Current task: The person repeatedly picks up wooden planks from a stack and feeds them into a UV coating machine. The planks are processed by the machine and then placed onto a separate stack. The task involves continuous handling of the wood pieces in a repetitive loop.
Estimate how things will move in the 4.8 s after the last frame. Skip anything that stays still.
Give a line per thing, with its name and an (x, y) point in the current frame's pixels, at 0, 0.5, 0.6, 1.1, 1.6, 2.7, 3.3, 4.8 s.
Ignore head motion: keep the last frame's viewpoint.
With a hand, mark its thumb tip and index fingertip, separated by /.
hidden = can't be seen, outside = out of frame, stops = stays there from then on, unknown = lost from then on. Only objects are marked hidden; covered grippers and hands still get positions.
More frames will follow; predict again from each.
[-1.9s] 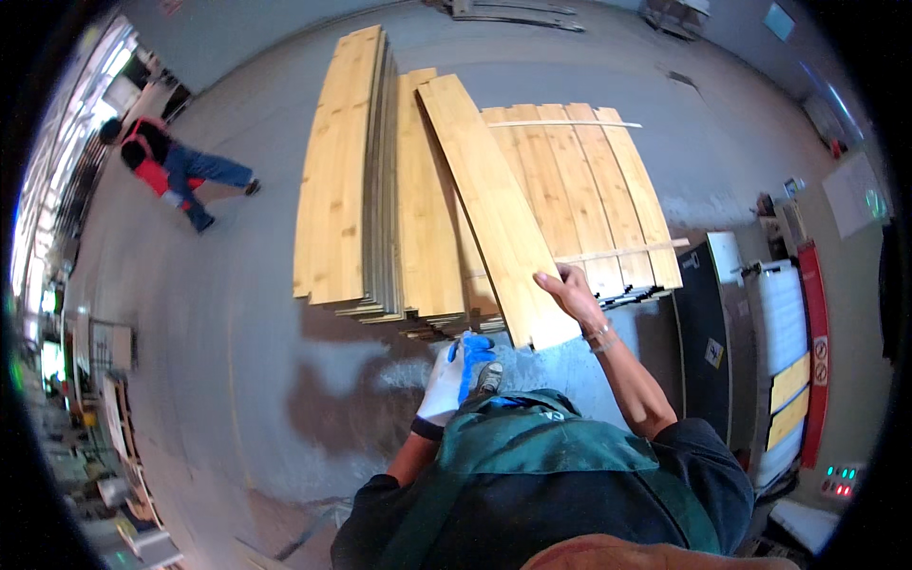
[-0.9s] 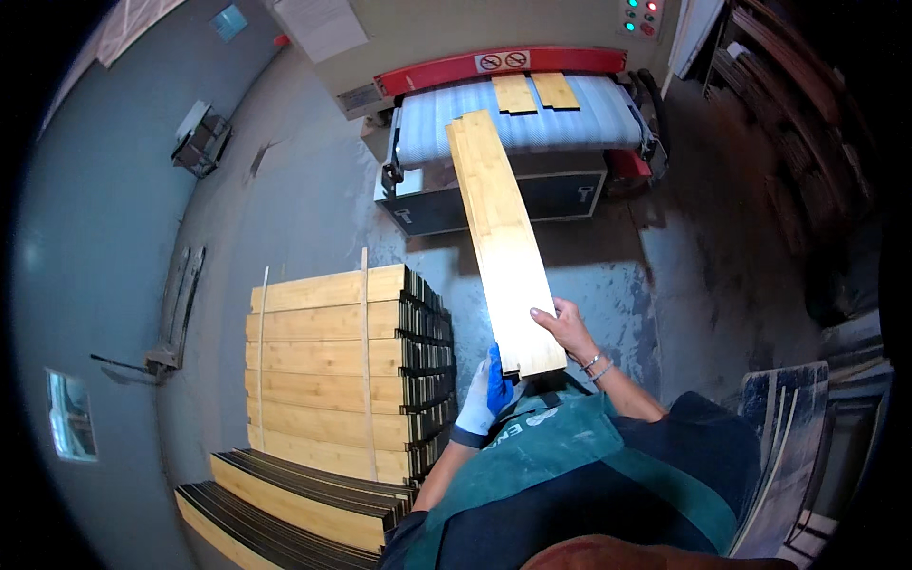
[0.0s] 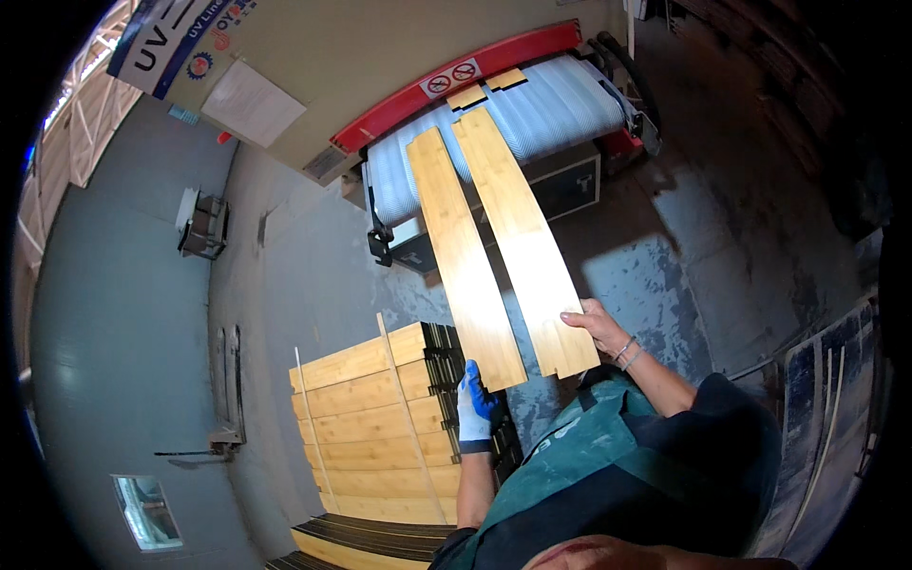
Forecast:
bamboo plank: (524, 238) (496, 208) (500, 197) (483, 206) (445, 183) stops
bamboo plank: (463, 256) (449, 232) (454, 225) (447, 220) (414, 190) stops
bamboo plank: outside outside outside outside outside outside (368, 514) (558, 271)
bamboo plank: hidden hidden hidden hidden hidden hidden (361, 551) (499, 288)
left hand: (479, 367)/(482, 360) (460, 338)/(470, 333) (461, 319)/(478, 320) (458, 294)/(476, 296) (415, 420)/(426, 396) outside (423, 512)/(432, 480) (537, 383)/(518, 344)
right hand: (564, 317)/(557, 315) (540, 277)/(532, 276) (543, 266)/(535, 265) (555, 228)/(546, 233) (563, 267)/(558, 281) outside (454, 497)/(455, 481) (609, 324)/(602, 321)

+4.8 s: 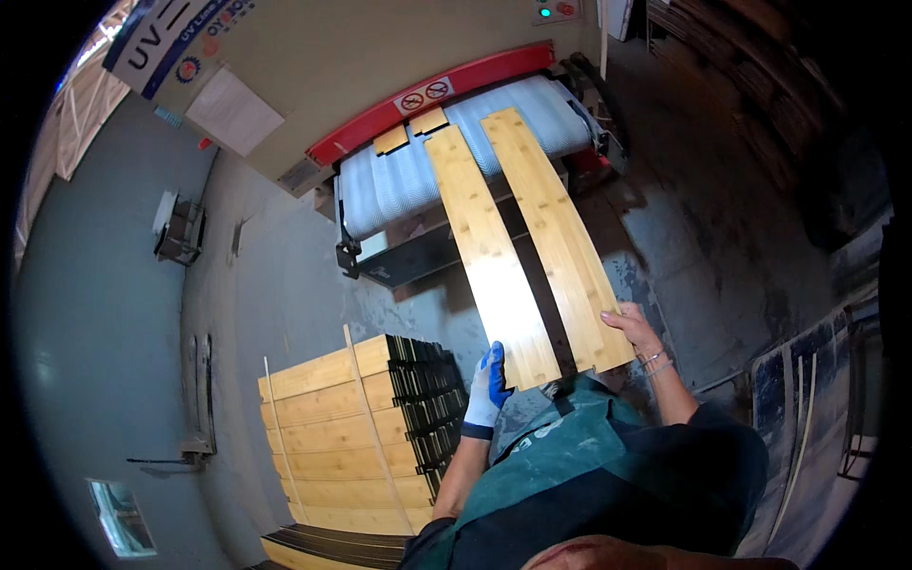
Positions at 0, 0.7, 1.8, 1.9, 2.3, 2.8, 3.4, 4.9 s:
bamboo plank: (559, 235) (531, 188) (460, 258) stops
bamboo plank: (489, 256) (476, 216) (413, 266) stops
bamboo plank: outside outside outside outside outside outside (332, 521) (493, 283)
bamboo plank: hidden hidden hidden hidden hidden hidden outside (427, 308)
left hand: (522, 382)/(500, 341) (501, 329)/(485, 300) (423, 423)/(430, 404) (387, 500)/(384, 479) outside outside (420, 545)/(417, 533) (445, 398)/(459, 398)
right hand: (603, 316)/(595, 314) (577, 258)/(568, 259) (540, 328)/(539, 338) (491, 374)/(494, 381) (367, 554)/(375, 557) outside (395, 525)/(391, 513) (541, 348)/(534, 345)

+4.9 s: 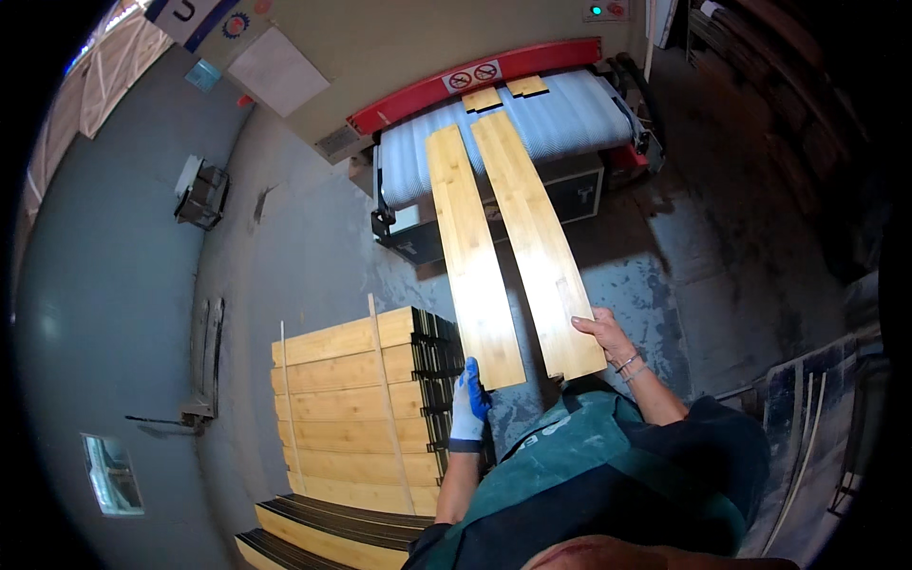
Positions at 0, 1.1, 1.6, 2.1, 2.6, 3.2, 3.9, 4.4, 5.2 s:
bamboo plank: (539, 242) (475, 201) (429, 254) (408, 321) stops
bamboo plank: (472, 256) (447, 214) (439, 209) (359, 337) stops
bamboo plank: outside outside outside outside outside outside outside (318, 555) (583, 255)
bamboo plank: hidden hidden hidden hidden hidden hidden outside outside (512, 286)
left hand: (472, 363)/(485, 366) (451, 287)/(472, 284) (444, 273)/(467, 264) (366, 563)/(358, 558) outside outside outside (422, 551)/(425, 541) (512, 368)/(519, 374)
right hand: (575, 320)/(568, 318) (554, 239)/(546, 241) (561, 208)/(544, 217) (505, 342)/(504, 353) outside outside (387, 564)/(385, 555) (428, 517)/(423, 503) (617, 317)/(614, 308)

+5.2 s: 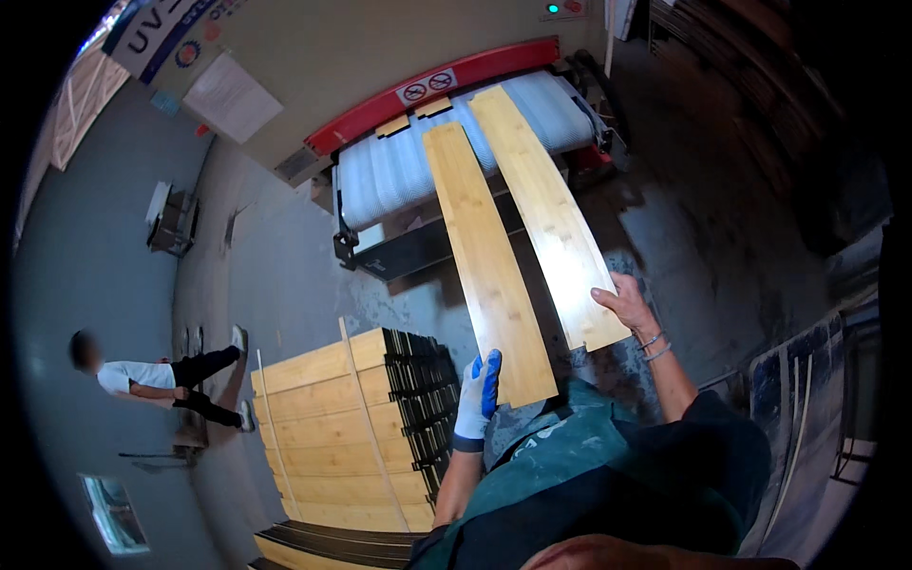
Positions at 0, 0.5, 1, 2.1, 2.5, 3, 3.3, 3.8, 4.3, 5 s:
bamboo plank: (551, 217) (544, 180) (529, 166) (458, 130) stops
bamboo plank: (486, 264) (492, 189) (470, 187) (425, 268) stops
bamboo plank: outside outside outside outside outside outside outside (306, 564) (441, 437) (427, 336)
bamboo plank: hidden hidden hidden hidden hidden outside outside outside (389, 439) (397, 333)
left hand: (495, 356)/(502, 362) (499, 294)/(498, 287) (494, 258)/(495, 255) (399, 542)/(389, 532) outside outside outside (391, 524)/(400, 501) (437, 433)/(452, 429) (423, 380)/(430, 391)
right hand: (593, 292)/(589, 285) (585, 244)/(580, 241) (583, 220)/(573, 219) (480, 362)/(480, 369) outside outside (404, 561)/(401, 554) (432, 499)/(427, 486) (537, 402)/(530, 389) (511, 348)/(505, 342)

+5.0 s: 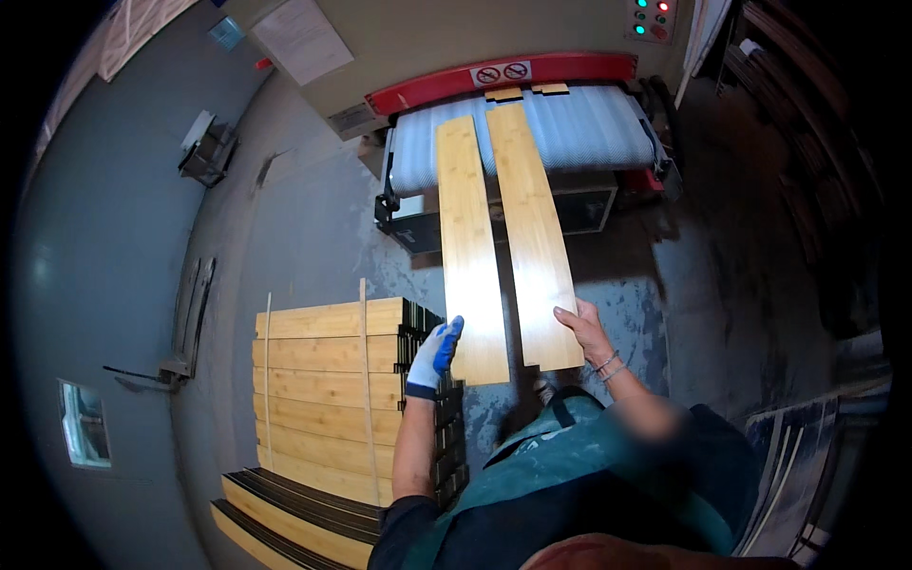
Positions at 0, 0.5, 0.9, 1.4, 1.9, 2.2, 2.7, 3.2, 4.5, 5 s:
bamboo plank: (533, 235) (524, 207) (520, 195) (518, 165) (507, 122) stops
bamboo plank: (469, 249) (462, 221) (471, 206) (471, 174) (462, 127) stops
bamboo plank: (254, 541) (254, 541) (254, 541) (254, 541) (254, 541) (254, 541) outside (311, 538) (546, 278) (593, 244)
bamboo plank: hidden hidden hidden hidden hidden hidden hidden outside (503, 293) (538, 245)
left hand: (460, 320)/(461, 336) (450, 281)/(458, 287) (440, 260)/(454, 273) (428, 258)/(449, 266) (338, 521)/(341, 509) outside outside (357, 548)/(360, 521) (515, 372)/(517, 356) (500, 319)/(505, 339)
right hand: (558, 311)/(552, 305) (544, 270)/(538, 267) (545, 252)/(538, 252) (560, 214)/(541, 220) (477, 368)/(476, 376) (347, 516)/(352, 519) (342, 564)/(343, 555) (383, 527)/(384, 513) (570, 356)/(563, 356) (615, 329)/(605, 327)

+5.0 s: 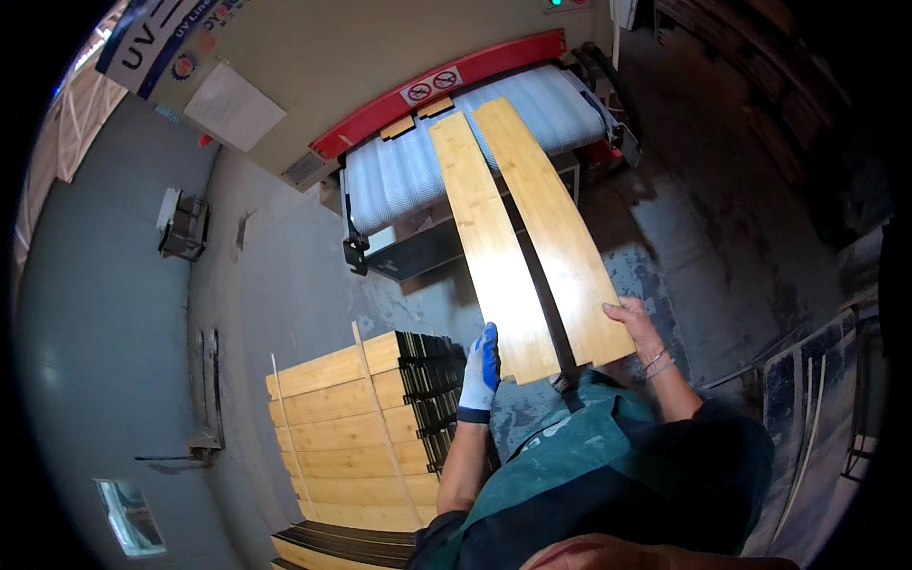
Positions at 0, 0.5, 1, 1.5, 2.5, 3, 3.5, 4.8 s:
bamboo plank: (557, 228) (541, 188) (522, 176) (517, 158) hidden hidden (477, 123) (477, 123)
bamboo plank: (493, 249) (481, 202) (448, 205) (402, 245) stops
bamboo plank: outside outside outside outside outside outside (353, 536) (482, 302)
bamboo plank: hidden hidden hidden hidden hidden hidden (372, 531) (448, 316)
left hand: (488, 325)/(498, 343) (480, 283)/(494, 291) (478, 251)/(496, 261) (453, 270)/(480, 266) outside outside (387, 542)/(387, 511) (448, 389)/(470, 393)
right hand: (605, 305)/(595, 306) (591, 251)/(582, 256) (588, 217)/(575, 222) (604, 183)/(585, 192) outside (387, 567)/(385, 554) (433, 524)/(430, 510) (547, 356)/(541, 351)

